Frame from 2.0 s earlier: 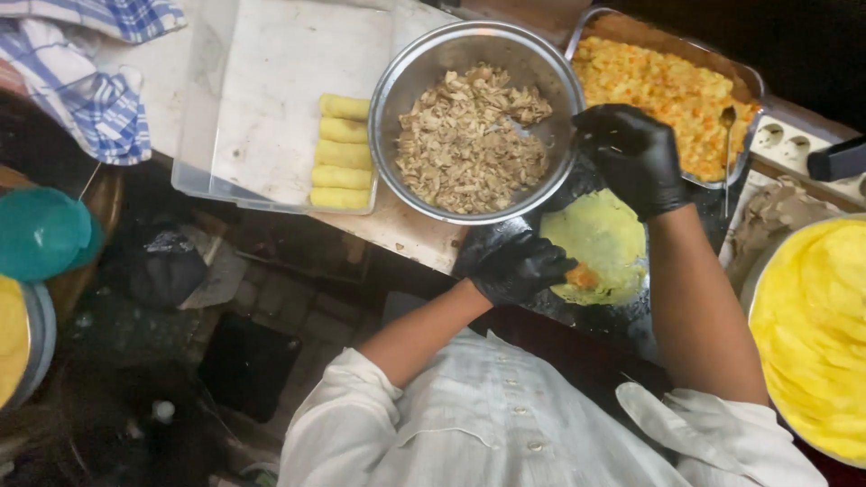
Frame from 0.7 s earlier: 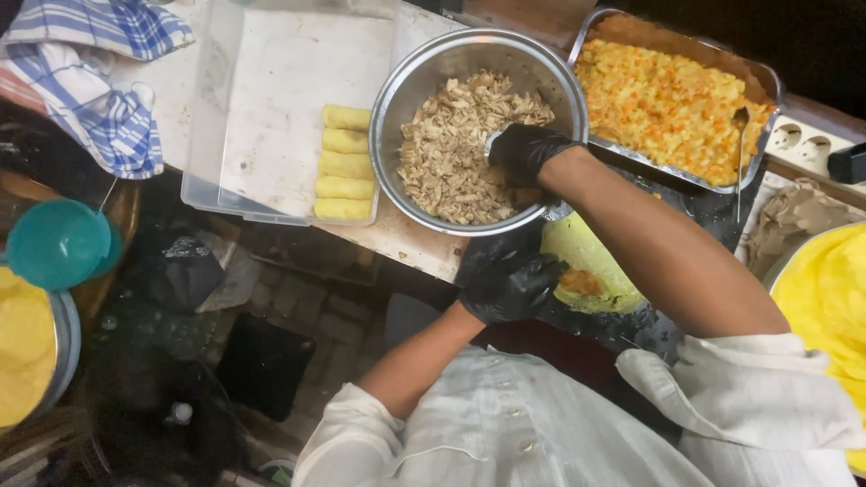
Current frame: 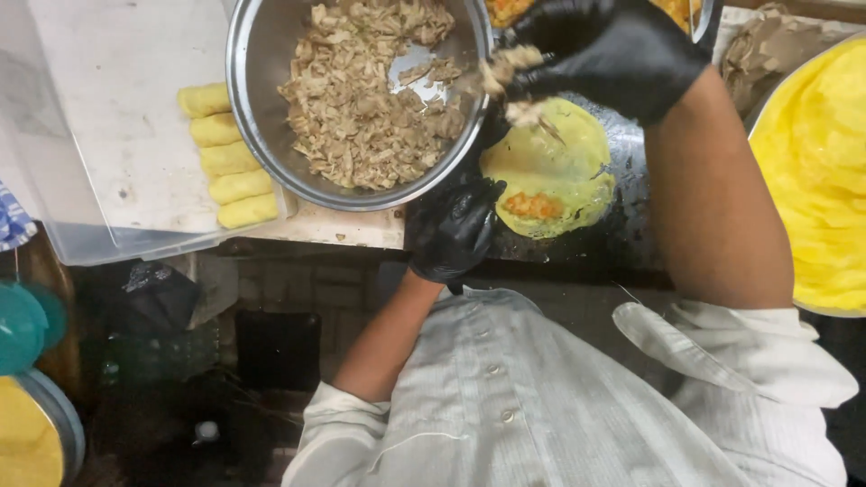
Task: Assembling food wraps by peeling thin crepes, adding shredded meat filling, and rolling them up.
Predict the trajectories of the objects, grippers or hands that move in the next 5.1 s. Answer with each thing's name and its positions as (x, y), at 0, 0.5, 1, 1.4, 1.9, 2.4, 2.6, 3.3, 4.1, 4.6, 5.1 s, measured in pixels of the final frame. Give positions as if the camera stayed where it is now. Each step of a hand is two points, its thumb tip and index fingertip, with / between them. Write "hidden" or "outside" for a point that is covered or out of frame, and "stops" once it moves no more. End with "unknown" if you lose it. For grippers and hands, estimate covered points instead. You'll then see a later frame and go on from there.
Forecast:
handful of shredded meat: (509, 74) (516, 185) (540, 184) (541, 182) (557, 197) (549, 192) (542, 198) (547, 191) hidden hidden hidden
left hand: (485, 207)/(501, 185) (502, 207)/(500, 184) (519, 196)/(525, 176) (538, 200)/(539, 161) (540, 201)/(544, 187) (527, 195)/(533, 185) (526, 201)/(530, 187) (526, 242)/(528, 231) (548, 179)/(550, 170) (546, 177)/(546, 172) (549, 206)/(559, 169)
right hand: (515, 90)/(514, 56) (537, 202)/(522, 173) (563, 208)/(571, 179) (561, 200)/(569, 176) (565, 217)/(569, 194) (566, 205)/(567, 182) (567, 206)/(556, 191) (572, 235)/(577, 206) (571, 191)/(574, 178) (549, 206)/(563, 181) (546, 198)/(559, 166)

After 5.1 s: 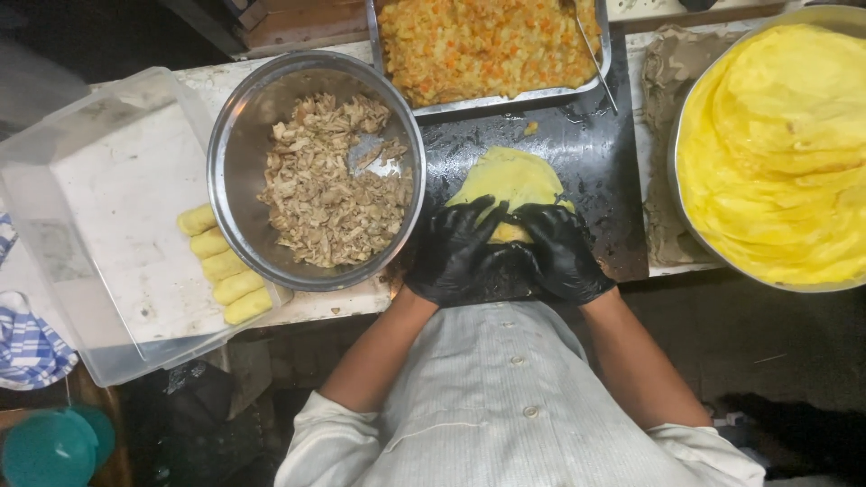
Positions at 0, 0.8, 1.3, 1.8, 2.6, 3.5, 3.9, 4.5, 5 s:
thin yellow crepe wrap: (511, 192) (512, 193) (510, 191) (503, 191) (492, 222) (502, 193) (486, 198) (499, 193) (503, 189)
left hand: (507, 245)/(507, 212) (519, 246)/(518, 218) (515, 239)/(513, 212) (512, 242)/(511, 213) (540, 176)/(536, 151) (486, 212)/(495, 183) (446, 219)/(439, 206) (496, 244)/(500, 222) (493, 251)/(500, 217)
right hand: (504, 238)/(508, 208) (543, 246)/(558, 213) (545, 249)/(554, 228) (532, 239)/(527, 222) (515, 243)/(516, 221) (509, 243)/(509, 220) (501, 245)/(496, 229) (501, 244)/(505, 210) (505, 238)/(500, 208)

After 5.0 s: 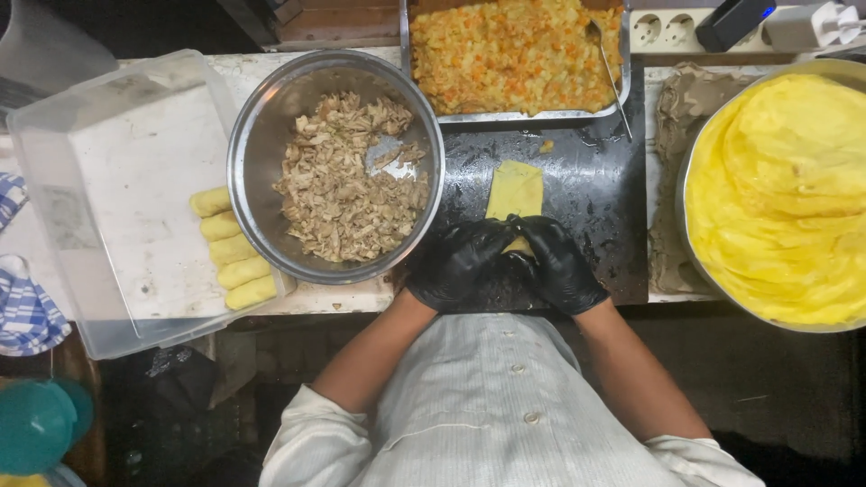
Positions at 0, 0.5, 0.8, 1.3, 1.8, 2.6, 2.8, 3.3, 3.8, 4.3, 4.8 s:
thin yellow crepe wrap: (516, 203) (517, 200) (517, 203) (517, 207) (517, 191) (518, 178) (514, 182) (511, 220) (507, 214) (510, 211) (509, 231)
left hand: (501, 263)/(512, 230) (511, 210)/(504, 170) (482, 234)/(485, 195) (507, 240)/(509, 210) (512, 196)/(507, 174) (515, 183)/(511, 164) (519, 190)/(517, 163) (500, 238)/(502, 206) (496, 214)/(487, 186) (506, 224)/(503, 189) (506, 230)/(509, 208)
right hand: (514, 251)/(513, 221) (526, 214)/(556, 176) (533, 248)/(556, 209) (525, 242)/(530, 218) (514, 230)/(519, 205) (523, 219)/(525, 199) (523, 197)/(525, 175) (518, 238)/(520, 214) (520, 198)/(526, 179) (509, 227)/(514, 199) (513, 245)/(514, 213)

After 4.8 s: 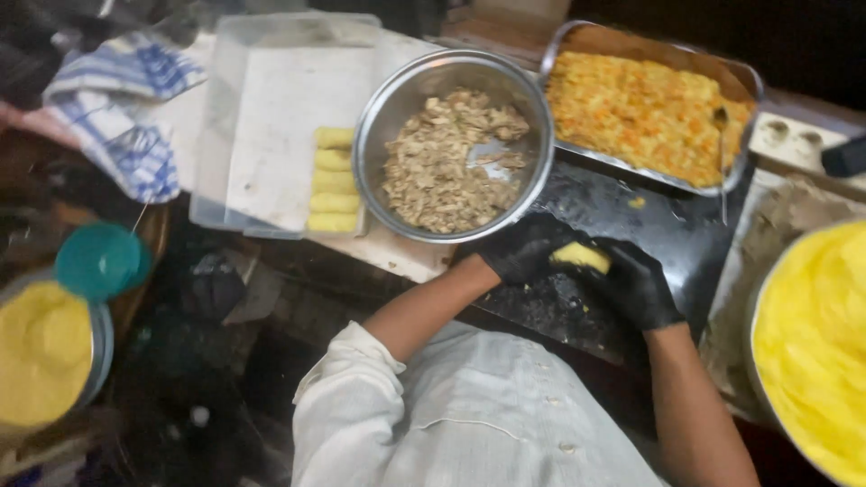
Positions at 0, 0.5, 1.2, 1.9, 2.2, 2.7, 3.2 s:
thin yellow crepe wrap: (579, 257) (377, 242) (322, 109) (312, 105) (332, 119) stops
left hand: (578, 254)/(587, 237) (361, 261)/(368, 221) (294, 109)/(317, 93) (304, 138)/(311, 131) (304, 140)/(308, 133) (270, 93)/(272, 88) (749, 312)/(762, 300)
right hand: (576, 273)/(589, 244) (405, 264)/(386, 218) (346, 111)/(342, 94) (318, 94)/(330, 93) (342, 112)/(357, 103) (371, 159)/(367, 125) outside

